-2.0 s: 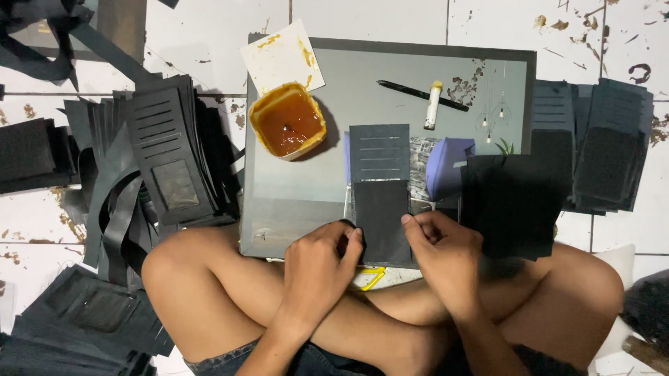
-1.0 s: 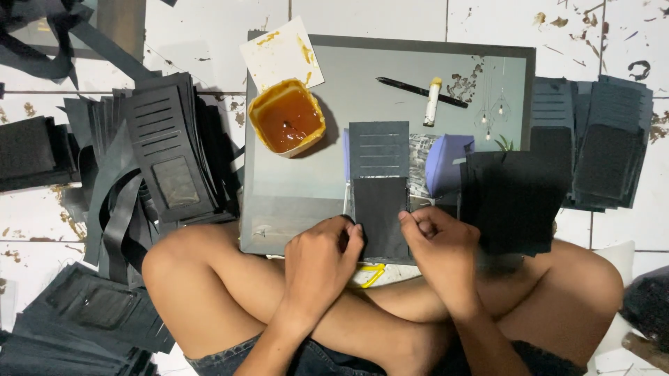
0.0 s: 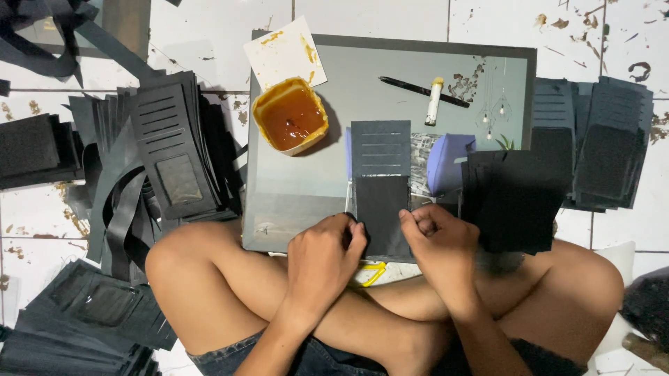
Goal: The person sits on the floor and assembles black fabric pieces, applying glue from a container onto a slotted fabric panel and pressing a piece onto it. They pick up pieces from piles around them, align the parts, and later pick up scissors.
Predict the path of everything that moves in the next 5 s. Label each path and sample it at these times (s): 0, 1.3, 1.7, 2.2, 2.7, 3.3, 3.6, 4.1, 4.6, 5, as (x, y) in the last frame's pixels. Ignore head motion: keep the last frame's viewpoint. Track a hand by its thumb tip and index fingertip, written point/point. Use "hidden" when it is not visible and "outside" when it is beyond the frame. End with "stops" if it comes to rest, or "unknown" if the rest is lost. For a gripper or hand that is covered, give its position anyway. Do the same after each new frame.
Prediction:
left hand: (357, 229)/(350, 236) (361, 229)/(344, 232) (346, 199)/(359, 167) (355, 192)/(357, 162) (362, 187)/(360, 160) (359, 180)/(362, 174) (358, 181)/(360, 176) (351, 180)/(358, 176) (349, 186)/(358, 179) (354, 187)/(357, 180)
right hand: (405, 217)/(413, 229) (404, 214)/(401, 198) (404, 214)/(401, 197) (403, 214)/(400, 198) (405, 214)/(402, 196) (400, 218)/(396, 188) (399, 211)/(397, 179) (388, 222)/(383, 180) (363, 241)/(357, 189) (363, 240)/(357, 192)

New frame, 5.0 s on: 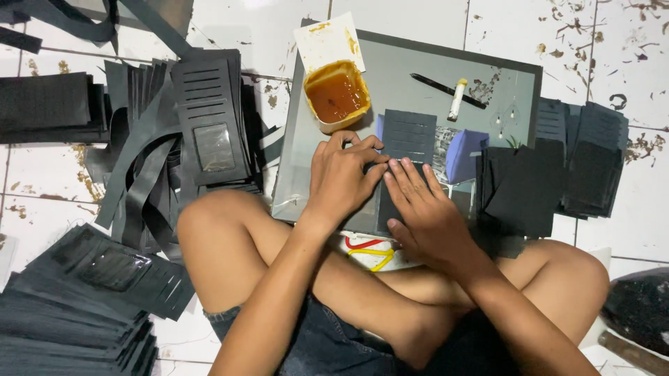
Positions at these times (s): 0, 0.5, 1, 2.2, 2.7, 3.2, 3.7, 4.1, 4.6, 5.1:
left hand: (383, 169)/(386, 163) (382, 169)/(385, 164) (382, 169)/(383, 163) (376, 166)/(384, 161) (372, 164)/(385, 161) (375, 167)/(383, 160) (369, 164)/(384, 161) (364, 160)/(385, 161) (391, 166)/(384, 159) (388, 159)/(383, 150)
right hand: (389, 220)/(385, 174) (388, 255)/(378, 207) (392, 276)/(377, 235) (412, 210)/(425, 168) (395, 202)/(402, 166) (390, 201)/(391, 171) (396, 201)/(394, 169) (380, 232)/(378, 194) (388, 236)/(400, 193) (423, 225)/(427, 196)

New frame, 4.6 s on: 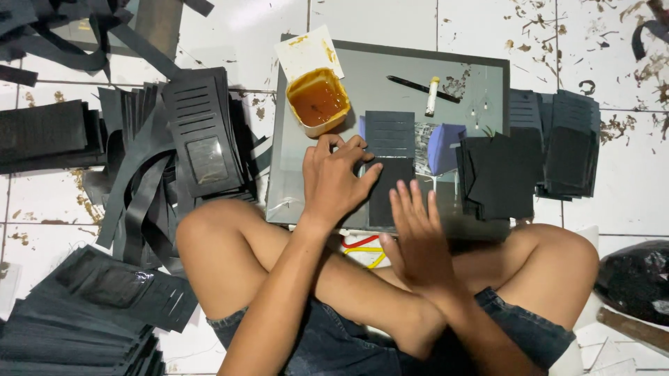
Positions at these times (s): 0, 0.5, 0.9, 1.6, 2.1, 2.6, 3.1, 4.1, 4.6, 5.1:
slotted dark gray fabric panel: (390, 146) (390, 146) (390, 146) (390, 146) (390, 146) (390, 146) (390, 146) (357, 178) (346, 210) (357, 221)
black rectangular fabric piece: (390, 190) (390, 190) (390, 190) (390, 190) (390, 190) (390, 190) (390, 190) (369, 220) (362, 248) (372, 261)
left hand: (379, 167)/(372, 161) (375, 160)/(369, 152) (381, 175)/(396, 162) (380, 181)/(397, 158) (379, 177)/(399, 169) (376, 181)/(399, 167) (379, 183)/(396, 169) (333, 245)/(331, 201) (328, 246)/(323, 229) (343, 254)/(348, 244)
right hand: (382, 236)/(390, 193) (414, 222)/(415, 194) (398, 205)/(402, 172) (410, 250)/(411, 216) (400, 256)/(387, 217) (376, 252)/(366, 214) (362, 275)/(356, 237) (397, 234)/(392, 227) (393, 245)/(380, 244) (395, 259)/(387, 243)

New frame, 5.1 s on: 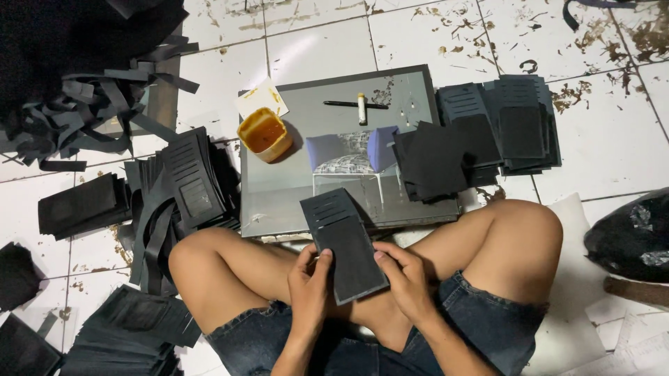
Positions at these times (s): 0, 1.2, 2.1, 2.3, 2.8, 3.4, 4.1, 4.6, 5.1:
slotted dark gray fabric panel: (337, 225) (519, 110) stops
black rectangular fabric piece: (352, 260) (524, 143) stops
slotted fabric panel with clear window: (190, 181) (190, 181) (190, 181) (190, 181) (190, 181) (190, 181) (168, 165) (169, 169) (155, 185)
left hand: (327, 256)/(333, 248) (390, 272)/(397, 257) (382, 274)/(376, 240) (377, 302)/(379, 257) (332, 296)/(347, 252) (214, 199)/(188, 187) (188, 183)/(172, 180) (181, 189)/(184, 191) (154, 220)/(159, 209)
right hand: (378, 258)/(372, 246) (568, 141)/(590, 134) (374, 274)/(371, 228) (382, 232)/(375, 190) (358, 242)/(350, 204) (325, 259)/(316, 254) (356, 256)/(347, 251) (358, 258)/(348, 252) (315, 272)/(303, 263)

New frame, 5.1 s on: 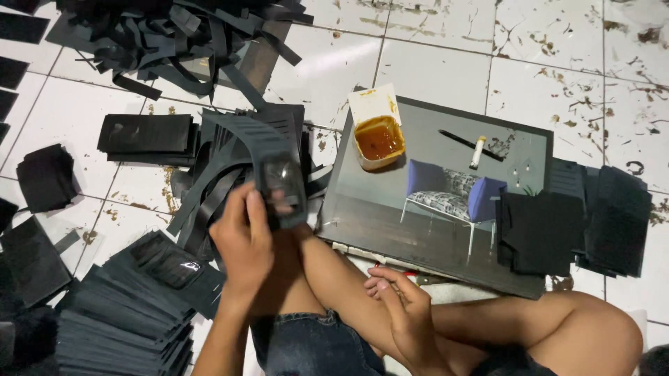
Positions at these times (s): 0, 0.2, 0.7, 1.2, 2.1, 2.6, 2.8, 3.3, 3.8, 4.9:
slotted fabric panel with clear window: (267, 162) (384, 225) (428, 192) (428, 192) (428, 192) (431, 188) (429, 190) (429, 190) (437, 184) (446, 194)
white glue applicator stick: (478, 153) (478, 153) (478, 153) (478, 153) (463, 212) (455, 225) (453, 224) (468, 217) (481, 214) (481, 214)
red and yellow scissors: (402, 268) (402, 268) (402, 268) (402, 268) (402, 268) (402, 268) (402, 268) (402, 268) (402, 268) (416, 284)
left hand: (257, 197)/(261, 186) (337, 264)/(347, 253) (392, 220)/(395, 207) (408, 208)/(411, 180) (406, 202)/(411, 175) (414, 213)/(419, 193) (421, 237)/(421, 227) (424, 239)/(421, 219) (418, 234)/(418, 229) (400, 223)/(408, 217)
right hand: (383, 286)/(370, 273) (424, 291)/(400, 265) (441, 239)/(454, 220) (445, 200)/(455, 182) (468, 233)/(480, 213) (450, 245)/(450, 228) (450, 240)/(449, 225) (457, 235)/(470, 219) (437, 259)/(438, 256) (418, 294)/(409, 276)

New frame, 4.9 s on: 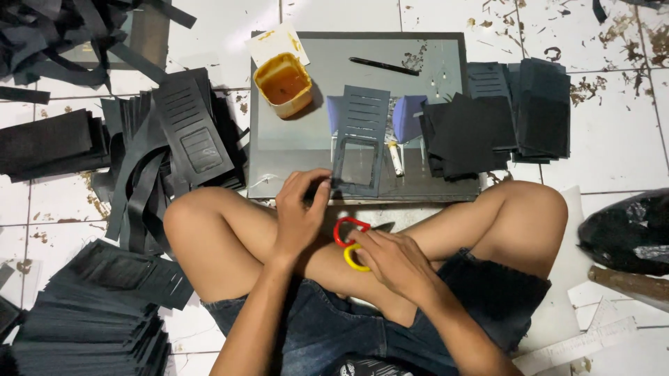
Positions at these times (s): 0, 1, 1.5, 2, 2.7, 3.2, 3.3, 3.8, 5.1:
red and yellow scissors: (359, 240) (421, 269) (398, 250) (396, 244) (392, 239) (392, 247) (398, 250) (419, 238) (417, 226)
left hand: (325, 185)/(332, 176) (367, 232)/(346, 201) (344, 195)/(341, 190) (343, 195)/(342, 192) (343, 197)/(342, 193) (322, 191)/(324, 192) (323, 196)/(320, 210) (343, 215)/(343, 211) (360, 219)/(343, 234)
right hand: (363, 250)/(352, 235) (405, 280)/(401, 255) (397, 254)/(383, 252) (391, 246)/(380, 247) (387, 248)/(381, 250) (387, 264)/(378, 248) (393, 270)/(382, 251) (410, 249)/(398, 233) (408, 234)/(399, 219)

